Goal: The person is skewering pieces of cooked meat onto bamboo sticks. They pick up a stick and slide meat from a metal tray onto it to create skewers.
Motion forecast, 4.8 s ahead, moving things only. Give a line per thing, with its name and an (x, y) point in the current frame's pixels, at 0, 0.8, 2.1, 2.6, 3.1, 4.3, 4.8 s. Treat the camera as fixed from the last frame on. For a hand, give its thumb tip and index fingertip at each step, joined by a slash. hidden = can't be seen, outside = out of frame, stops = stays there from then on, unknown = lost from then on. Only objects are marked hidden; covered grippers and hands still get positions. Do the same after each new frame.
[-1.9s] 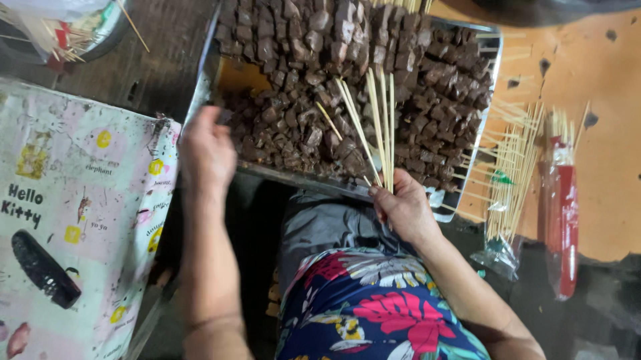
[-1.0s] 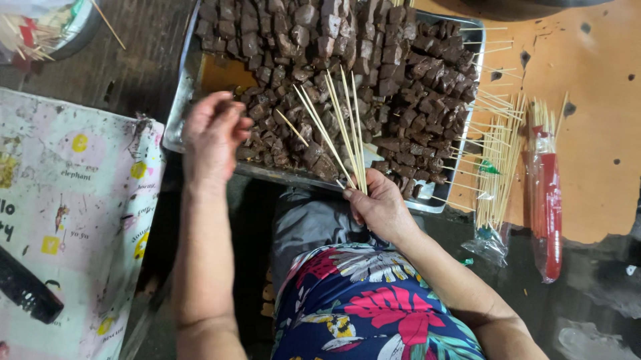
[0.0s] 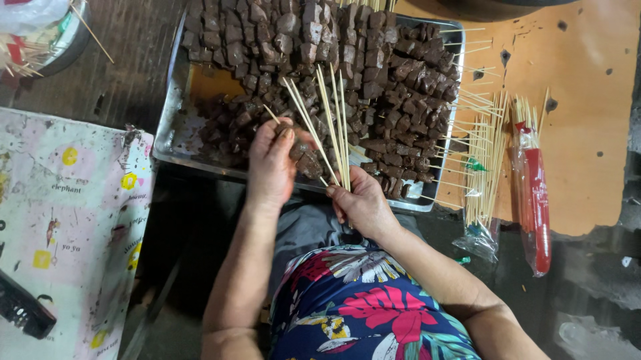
bunch of bamboo sticks: (330, 130) (350, 134) (325, 135) (338, 137) (351, 130) (337, 135) (334, 136)
bamboo meat skewer: (303, 156) (317, 151) (298, 158) (313, 166) (317, 148) (304, 158) (301, 162)
dark meat cube: (285, 133) (306, 138) (287, 141) hidden hidden hidden hidden
dark meat cube: hidden hidden (267, 121) (295, 134) (301, 126) (285, 139) (282, 144)
left hand: (288, 127)/(293, 120) (240, 107)/(242, 127) (261, 118)/(259, 114) (280, 112)/(291, 113) (271, 116)/(284, 115) (244, 115)/(243, 107) (253, 118)/(249, 107)
right hand: (329, 189)/(333, 184) (348, 191)/(349, 188) (330, 195)/(332, 187) (334, 196)/(336, 193) (342, 186)/(347, 182) (338, 194)/(338, 186) (337, 196)/(337, 187)

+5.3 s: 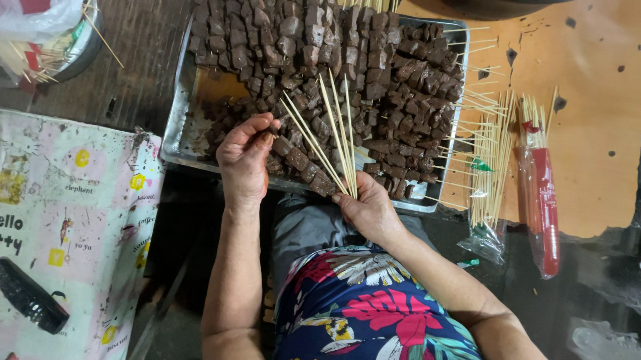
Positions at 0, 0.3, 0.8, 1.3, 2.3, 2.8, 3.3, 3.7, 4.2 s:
bunch of bamboo sticks: (334, 139) (333, 138) (324, 127) (326, 125) outside outside outside (423, 78) (340, 118)
bamboo meat skewer: (302, 166) (301, 163) (299, 157) (294, 145) outside outside hidden hidden hidden
dark meat cube: (271, 131) (268, 128) (272, 124) (266, 110) outside hidden hidden hidden hidden
left hand: (268, 131)/(264, 118) (253, 125)/(273, 119) (284, 120)/(293, 127) (281, 111)/(290, 118) (298, 162)/(283, 151) (291, 148)/(274, 141) (256, 117)/(247, 100) (269, 87)/(251, 86) (263, 92)/(257, 80)
right hand: (335, 197)/(338, 188) (335, 195)/(339, 187) (324, 182)/(326, 172) (326, 181)/(325, 172) outside outside (541, 10)/(547, 11) (434, 140)/(432, 131) (357, 174)/(354, 175)

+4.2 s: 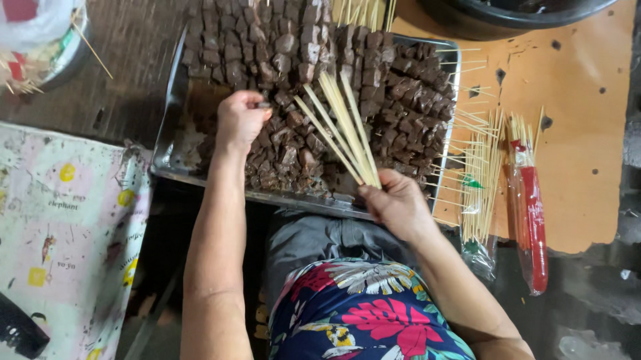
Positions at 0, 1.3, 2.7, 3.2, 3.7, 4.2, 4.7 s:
bunch of bamboo sticks: (346, 133) (319, 150) (331, 147) (325, 154) (309, 147) (405, 134) (385, 142)
bamboo meat skewer: hidden (300, 161) (313, 162) (306, 168) (293, 159) (381, 141) (361, 150)
dark meat cube: (262, 105) (305, 171) (326, 181) (320, 187) (309, 184) (387, 168) (371, 174)
dark meat cube: hidden hidden (250, 121) (262, 123) (302, 173) (383, 150) (364, 158)
left hand: (269, 105)/(262, 94) (305, 162)/(312, 159) (237, 114)/(248, 106) (249, 110)/(254, 104) (297, 161)/(300, 152) (311, 132)/(302, 120) (313, 119)/(310, 108)
right hand: (361, 188)/(358, 188) (331, 204)/(328, 203) (344, 203)/(340, 199) (339, 207)/(333, 197) (322, 202)/(319, 197) (395, 191)/(394, 189) (385, 195)/(381, 192)

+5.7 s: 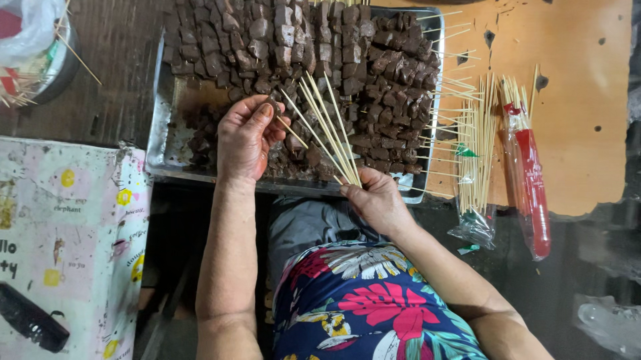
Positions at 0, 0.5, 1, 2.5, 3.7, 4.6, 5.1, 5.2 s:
bunch of bamboo sticks: (330, 133) (358, 117) (342, 134) (372, 119) (333, 140) (329, 146) stops
bamboo meat skewer: (309, 150) (332, 130) (318, 145) (346, 133) (310, 158) (306, 163) stops
dark meat cube: (325, 170) (344, 156) (336, 168) (361, 157) hidden hidden hidden hidden
dark meat cube: (314, 156) (336, 141) (326, 155) (352, 141) hidden hidden hidden hidden
dark meat cube: (272, 108) (327, 124) (313, 141) (340, 126) hidden hidden hidden hidden
dark meat cube: hidden hidden (259, 147) (330, 107) (290, 140) (288, 147) (285, 150) (284, 149)
left hand: (267, 106)/(270, 101) (245, 141)/(240, 132) (267, 150)/(263, 139) (229, 129)/(221, 117) (247, 119)/(246, 110) (245, 117)/(243, 105) (239, 115)/(246, 112) (241, 115)/(246, 113)
right hand: (343, 186)/(338, 183) (360, 176)/(358, 172) (353, 188)/(350, 187) (377, 179)/(373, 176) (354, 195)/(349, 193) (348, 199)/(344, 198) stops

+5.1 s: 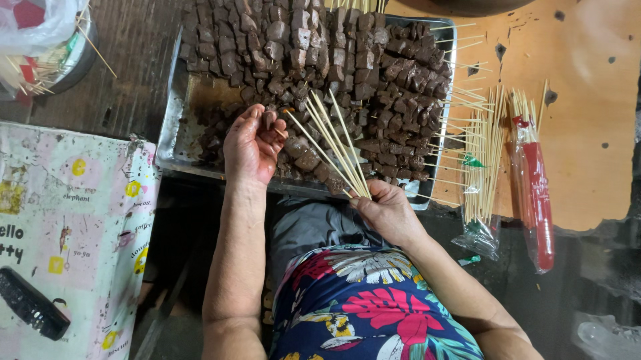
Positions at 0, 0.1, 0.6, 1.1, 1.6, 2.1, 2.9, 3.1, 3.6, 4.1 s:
bunch of bamboo sticks: (335, 147) (336, 146) (332, 148) (332, 135) (332, 128) (331, 140) (408, 139) (392, 142) (392, 138) (404, 136)
bamboo meat skewer: (312, 163) (311, 163) (308, 164) (306, 145) (303, 134) (314, 163) (379, 154) (365, 158) (365, 155) (372, 151)
dark meat cube: (267, 121) (269, 121) (268, 126) (277, 111) (280, 99) (264, 126) hidden hidden hidden hidden
left hand: (254, 109)/(261, 107) (255, 110)/(261, 107) (260, 115)/(261, 108) (263, 123)/(273, 112) (287, 113)/(299, 114) (273, 115)/(276, 112) (332, 137)/(316, 127) (320, 127)/(313, 129) (304, 123)/(303, 112) (331, 120)/(323, 106)
right hand: (354, 200)/(349, 197) (352, 201)/(348, 196) (352, 202)/(347, 199) (347, 192)/(344, 190) (334, 185)/(334, 183) (345, 194)/(344, 192) (403, 195)/(403, 192) (397, 198)/(396, 194) (391, 194)/(392, 191) (400, 192)/(400, 189)

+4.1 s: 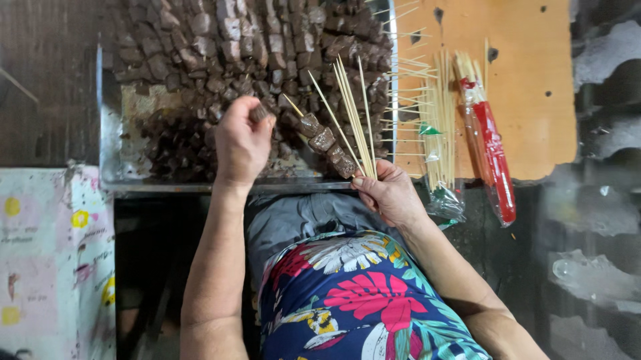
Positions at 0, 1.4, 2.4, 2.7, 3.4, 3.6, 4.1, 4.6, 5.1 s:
bunch of bamboo sticks: (353, 120) (331, 117) outside outside (338, 82) (309, 108) (263, 147) (264, 153) (263, 148)
bamboo meat skewer: (324, 141) (303, 139) outside outside hidden hidden hidden hidden hidden
bamboo meat skewer: hidden hidden hidden hidden hidden hidden (248, 164) (243, 170) (242, 177)
dark meat cube: hidden hidden hidden hidden hidden (179, 104) (181, 126) (169, 131) (206, 162)
left hand: (273, 117)/(261, 103) (210, 151)/(188, 140) (230, 142)/(211, 130) (220, 135)/(199, 123) (220, 87)/(199, 98) (185, 108)/(183, 112) (166, 133)/(168, 123) (155, 134)/(160, 126) (194, 146)/(203, 138)
right hand: (358, 178)/(358, 176) (346, 177)/(346, 174) outside outside (370, 143)/(361, 141) (339, 165)/(335, 171) (300, 199)/(298, 200) (296, 202)/(294, 203) (294, 201)/(289, 201)

